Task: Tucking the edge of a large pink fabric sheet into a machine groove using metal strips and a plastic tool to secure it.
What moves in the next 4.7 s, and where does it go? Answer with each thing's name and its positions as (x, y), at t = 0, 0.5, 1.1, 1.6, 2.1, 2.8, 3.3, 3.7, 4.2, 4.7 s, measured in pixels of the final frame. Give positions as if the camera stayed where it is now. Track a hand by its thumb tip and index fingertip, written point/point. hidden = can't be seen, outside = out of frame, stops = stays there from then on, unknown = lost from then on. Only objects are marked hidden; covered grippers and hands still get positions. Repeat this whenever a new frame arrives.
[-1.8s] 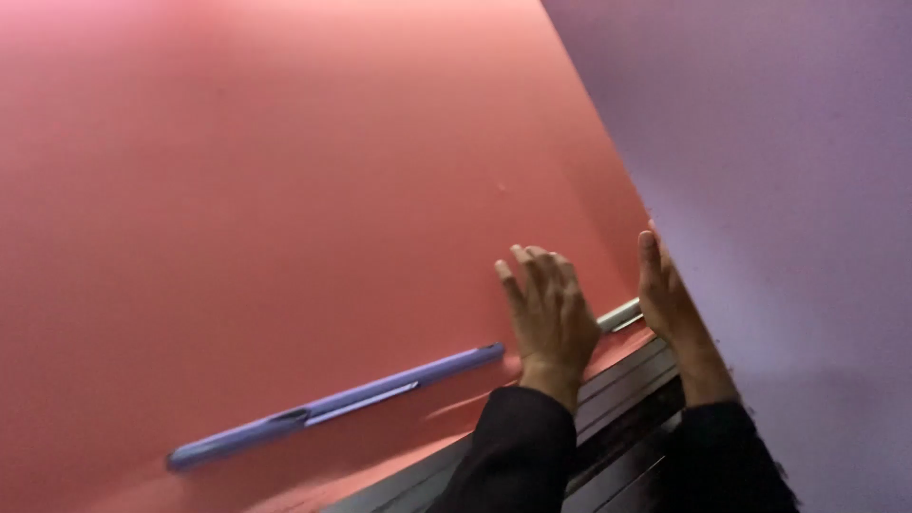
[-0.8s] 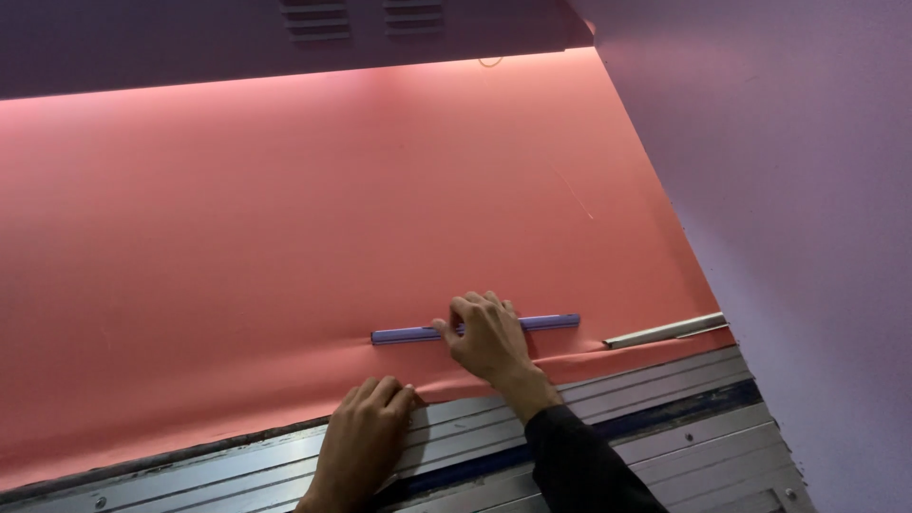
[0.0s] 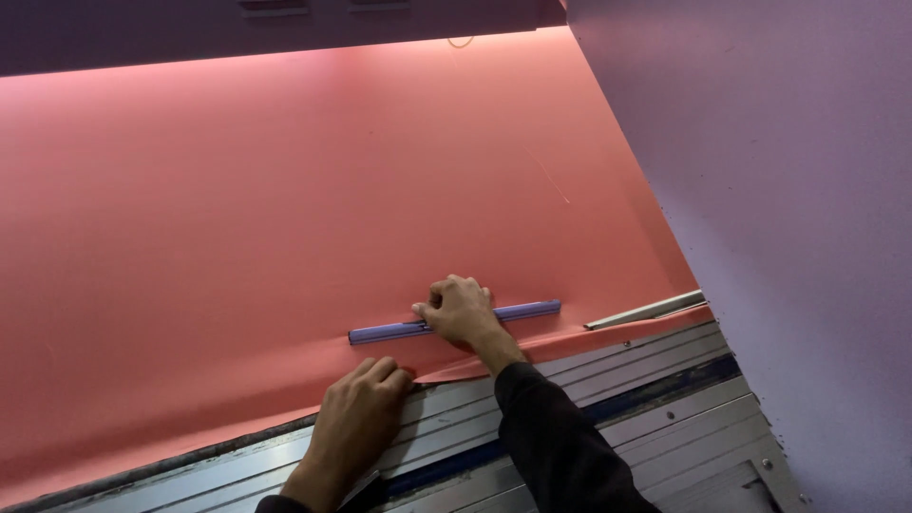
purple clamp strip: (456, 322) (457, 335) (480, 361) (481, 363) (476, 363) (491, 360) stops
left hand: (397, 392)/(408, 386) (435, 407)/(404, 400) (404, 425)/(404, 434) (415, 418)/(409, 428) (432, 314)/(413, 312) (430, 305)/(409, 308) (421, 310)/(407, 313) (424, 310)/(410, 317) (427, 313)/(409, 319) (438, 310)/(421, 306)
right hand: (413, 306)/(432, 311) (410, 291)/(434, 321) (435, 309)/(455, 327) (416, 320)/(448, 275) (432, 316)/(451, 279) (540, 259)/(579, 288) (444, 305)/(459, 331) (482, 277)/(507, 307) (591, 235)/(604, 282) (434, 343)/(445, 285)

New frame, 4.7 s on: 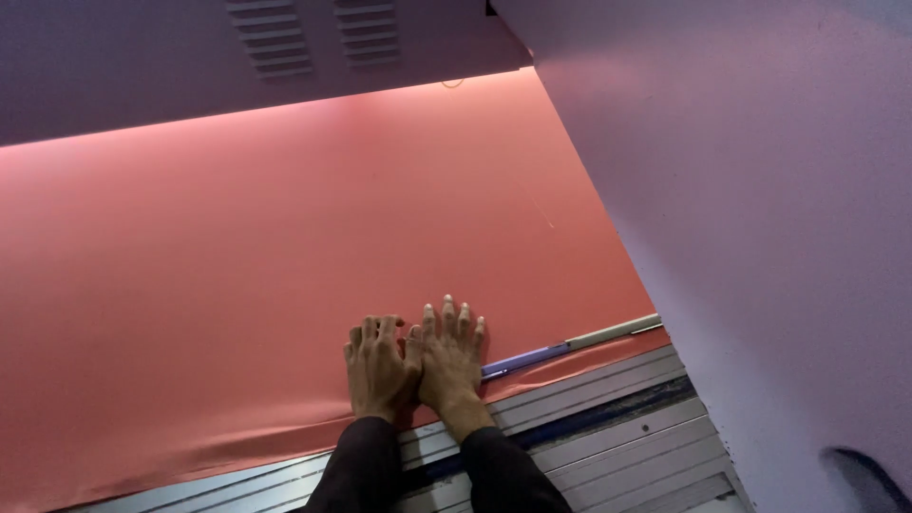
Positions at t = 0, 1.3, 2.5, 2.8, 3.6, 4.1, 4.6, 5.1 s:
black clamp strip: hidden (279, 369) (279, 369) (279, 369) (279, 369) (280, 374) (316, 394) (314, 417)
large pink fabric sheet: (306, 278) (151, 300) (9, 332) outside outside outside outside outside
left hand: (417, 331)/(404, 327) outside/(145, 459) (70, 478)/(70, 487) (75, 489)/(79, 460) outside outside outside outside
right hand: (420, 361)/(430, 307) (254, 416)/(298, 360) (96, 478)/(98, 467) (77, 491)/(66, 483) outside (121, 383)/(148, 401) (171, 412)/(192, 425) (144, 419)/(187, 370)

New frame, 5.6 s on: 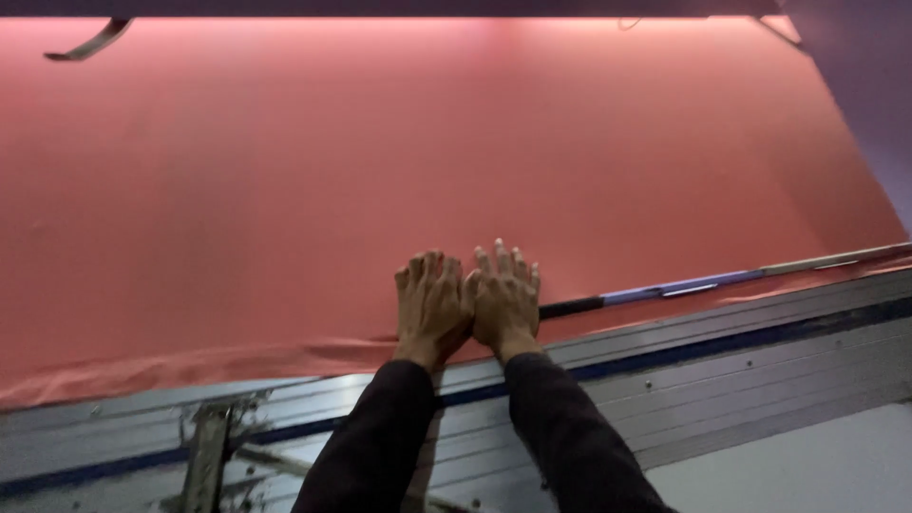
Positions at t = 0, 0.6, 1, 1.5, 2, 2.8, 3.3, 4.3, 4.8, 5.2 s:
left hand: (480, 276)/(455, 275) (479, 280)/(450, 281) (476, 281)/(451, 281) (472, 281)/(451, 283) (467, 282)/(451, 280) (472, 280)/(452, 280) (476, 273)/(453, 278) (463, 269)/(438, 273) (454, 270)/(441, 270) (450, 298)/(439, 295)
right hand: (472, 282)/(479, 251) (480, 304)/(479, 255) (468, 290)/(479, 254) (472, 298)/(480, 256) (465, 284)/(478, 257) (473, 293)/(478, 254) (467, 283)/(479, 255) (483, 243)/(494, 278) (461, 271)/(473, 260) (451, 275)/(466, 255)

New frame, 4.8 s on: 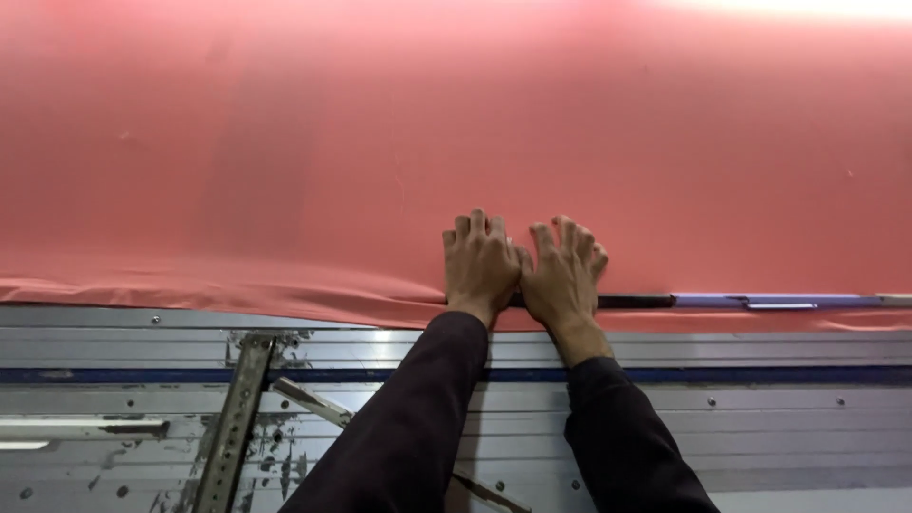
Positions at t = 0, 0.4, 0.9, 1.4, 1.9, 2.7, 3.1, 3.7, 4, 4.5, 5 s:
worn silver clamp strip: (345, 418) (345, 418) (345, 418) (380, 415) (336, 241) (357, 241) (357, 241) (354, 253) (358, 280) (353, 291) (341, 298)
large pink fabric sheet: (456, 157) (456, 157) (301, 149) (211, 144) (177, 130) (151, 146) (179, 194) (133, 166) (181, 165) (219, 160) (305, 141)
left hand: (514, 244)/(499, 242) (505, 273)/(493, 269) (253, 321)/(268, 294) (210, 310)/(221, 307) (225, 308)/(226, 305) (185, 286)/(203, 282) (199, 309)/(192, 323) (193, 310)/(192, 331) (191, 317)/(191, 330) (190, 318)/(192, 329) (247, 240)/(247, 215)
right hand: (520, 247)/(535, 237) (510, 249)/(528, 230) (481, 265)/(513, 245) (365, 435)/(368, 403) (306, 251)/(309, 234) (203, 291)/(202, 279) (192, 323)/(216, 321) (216, 213)/(270, 255) (230, 236)/(279, 271) (229, 254)/(279, 241) (270, 259)/(286, 215)

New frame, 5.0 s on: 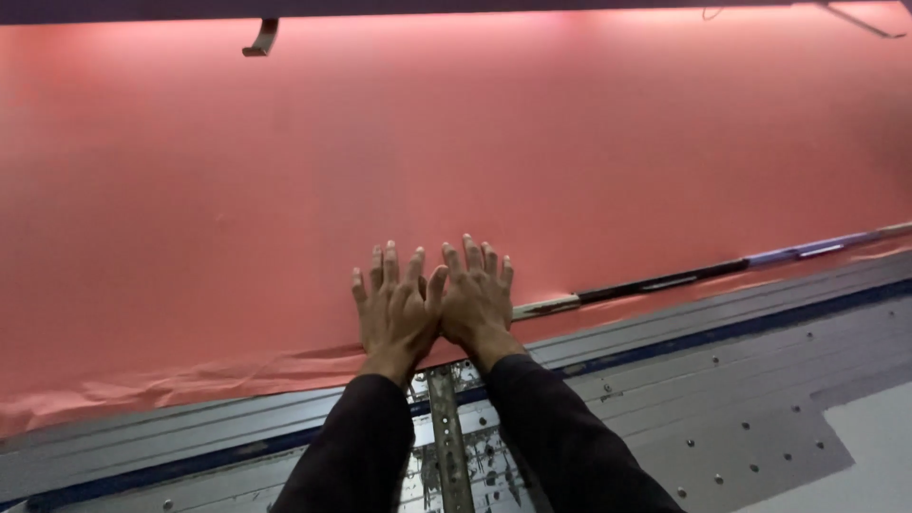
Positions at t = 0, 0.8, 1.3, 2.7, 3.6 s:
worn silver clamp strip: (477, 321) (490, 316) (477, 316) (456, 325) (456, 325)
white clamp strip with dark ends: outside outside outside outside (211, 322)
large pink fabric sheet: (456, 185) (456, 185) (456, 185) (456, 185) (103, 219)
left hand: (445, 270)/(417, 253) (431, 252)/(398, 225) (429, 252)/(396, 235) (114, 438)/(122, 389) (79, 425)/(99, 397)
right hand: (442, 289)/(445, 248) (614, 220)/(603, 290) (430, 262)/(444, 266) outside/(201, 461) (136, 392)/(108, 356)

